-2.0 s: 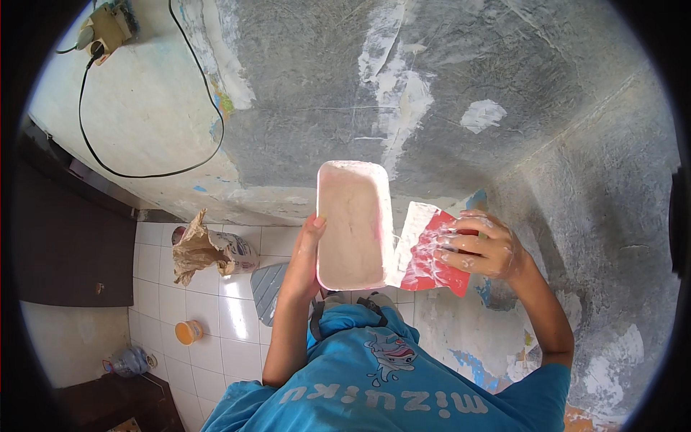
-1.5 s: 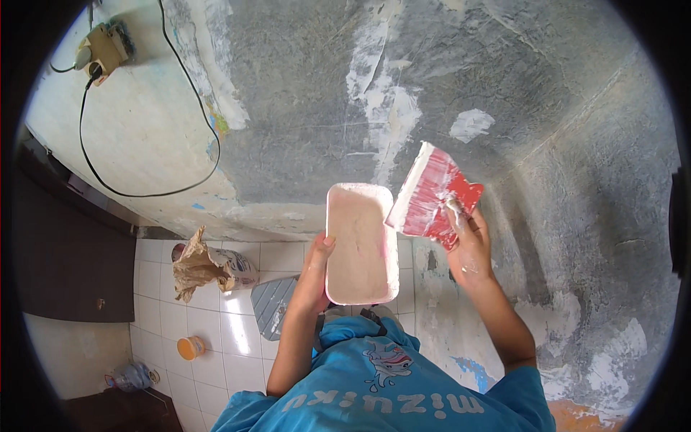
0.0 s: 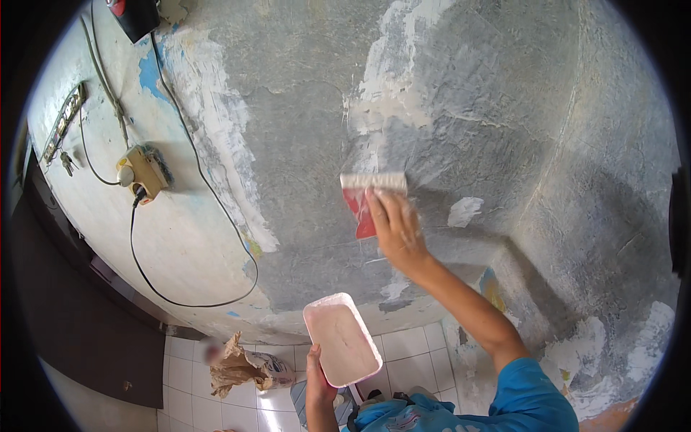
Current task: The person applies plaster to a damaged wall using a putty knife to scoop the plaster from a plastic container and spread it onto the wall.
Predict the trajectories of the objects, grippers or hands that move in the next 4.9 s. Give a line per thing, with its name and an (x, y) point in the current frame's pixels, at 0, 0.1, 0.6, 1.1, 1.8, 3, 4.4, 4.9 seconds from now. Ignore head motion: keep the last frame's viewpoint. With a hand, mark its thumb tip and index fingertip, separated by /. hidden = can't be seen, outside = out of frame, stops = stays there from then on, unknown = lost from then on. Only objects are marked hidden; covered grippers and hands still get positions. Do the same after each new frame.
pink plastic plaster container: (342, 339) (340, 341) (335, 343) (333, 344) (326, 344) (339, 338) (336, 362) (348, 393)
red putty knife: (371, 200) (384, 134) (385, 123) (378, 97) (377, 207) (393, 114) (393, 229) (401, 238)
left hand: (314, 346)/(329, 335) (312, 347)/(327, 336) (308, 350)/(322, 337) (307, 351)/(320, 337) (300, 352)/(311, 338) (313, 346)/(324, 330) (311, 370)/(319, 354) (322, 403)/(329, 387)
right hand: (380, 211)/(371, 186) (391, 159)/(386, 125) (390, 148)/(384, 115) (387, 126)/(379, 89) (380, 224)/(372, 203) (395, 142)/(389, 111) (398, 240)/(386, 222) (409, 256)/(404, 239)

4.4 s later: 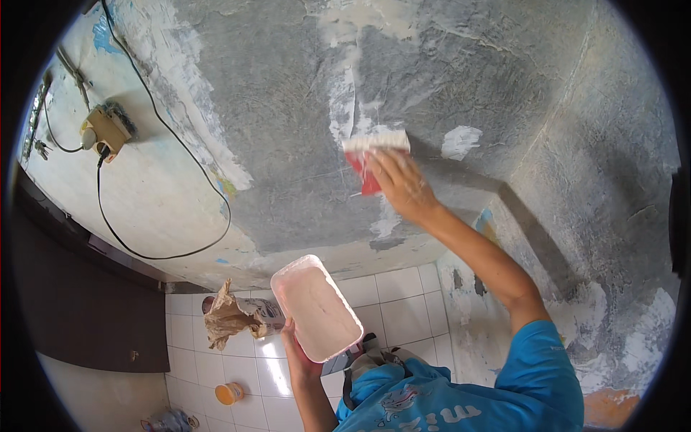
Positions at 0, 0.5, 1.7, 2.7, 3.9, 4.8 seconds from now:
pink plastic plaster container: (316, 309) (331, 344) (309, 339) (313, 350) stops
red putty knife: (375, 158) (386, 169) (380, 165) (389, 172) (388, 153) (392, 149)
left hand: (288, 319)/(299, 301) (302, 356)/(311, 337) (282, 345)/(294, 329) (285, 356)/(298, 340) stops
right hand: (382, 170)/(366, 149) (395, 189)/(389, 169) (389, 184)/(380, 163) (391, 186)/(390, 164) (388, 175)/(384, 149) (380, 174)/(391, 144)

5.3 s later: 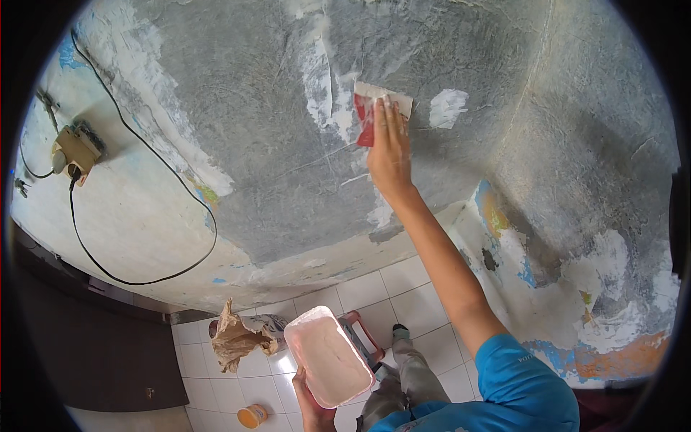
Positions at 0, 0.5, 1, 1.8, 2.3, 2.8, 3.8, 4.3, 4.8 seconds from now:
pink plastic plaster container: (329, 357) (328, 358) (338, 356) (334, 363) (326, 365) (319, 367) (313, 362) (325, 363) (324, 369)
red putty knife: (380, 111) (389, 114) (409, 106) (376, 174) (381, 180) (380, 176) (379, 168) (387, 172) (378, 160)
left hand: (299, 369)/(310, 349) (297, 370)/(309, 352) (308, 369)/(318, 350) (305, 377)/(314, 358) (295, 378)/(306, 358) (288, 380)/(300, 361) (282, 375)/(292, 354) (292, 376)/(303, 355) (290, 383)/(301, 364)
right hand: (379, 141)/(383, 108) (394, 136)/(387, 110) (413, 124)/(408, 96) (384, 190)/(374, 169) (388, 195)/(379, 173) (384, 192)/(377, 170) (386, 184)/(379, 164) (390, 188)/(386, 167) (385, 177)/(378, 156)

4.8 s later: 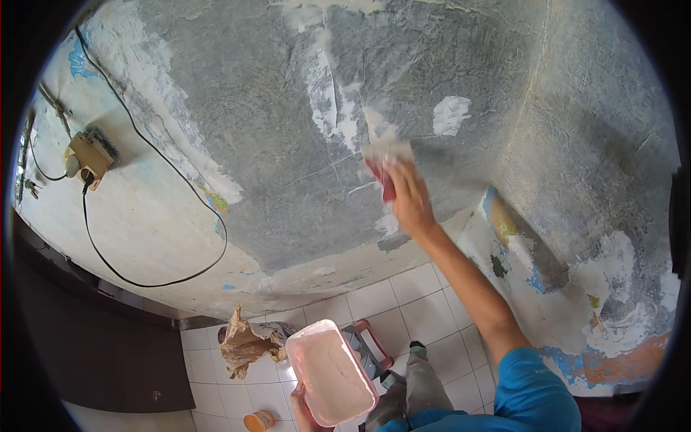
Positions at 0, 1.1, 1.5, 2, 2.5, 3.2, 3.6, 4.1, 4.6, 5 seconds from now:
pink plastic plaster container: (331, 373) (333, 373) (336, 372) (337, 368) (347, 369) (378, 333) (412, 325) (443, 314) (415, 289) (423, 276)
red putty knife: (388, 166) (399, 168) (397, 187) (397, 198) (386, 184) (412, 318) (487, 292) (482, 306) (502, 264) (482, 213)
left hand: (297, 385)/(309, 367) (300, 384)/(312, 366) (308, 380)/(321, 368) (306, 380)/(317, 362) (316, 379)/(327, 363) (347, 346)/(353, 323) (385, 340)/(386, 316) (409, 312)/(417, 298) (384, 290)/(389, 277) (408, 281)/(385, 267)
right hand: (394, 183)/(387, 163) (401, 185)/(403, 170) (401, 192)/(404, 184) (402, 203)/(403, 198) (388, 199)/(381, 180) (427, 307)/(418, 292) (499, 279)/(489, 262) (505, 313)/(502, 318) (519, 281)/(519, 278) (497, 200)/(489, 179)

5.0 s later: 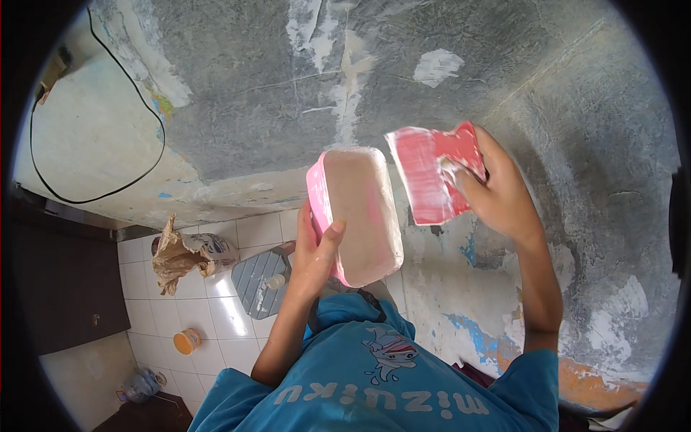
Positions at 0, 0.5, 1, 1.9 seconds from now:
pink plastic plaster container: (356, 217) (365, 209) (374, 215) (383, 223)
red putty knife: (435, 173) (413, 176) (405, 190) (392, 205)
left hand: (339, 220)/(318, 199) (365, 218)/(328, 196) (380, 225)/(339, 203) (357, 231)/(353, 202)
right hand: (455, 166)/(453, 143) (425, 172)/(430, 154) (415, 206)/(417, 179) (404, 223)/(399, 196)

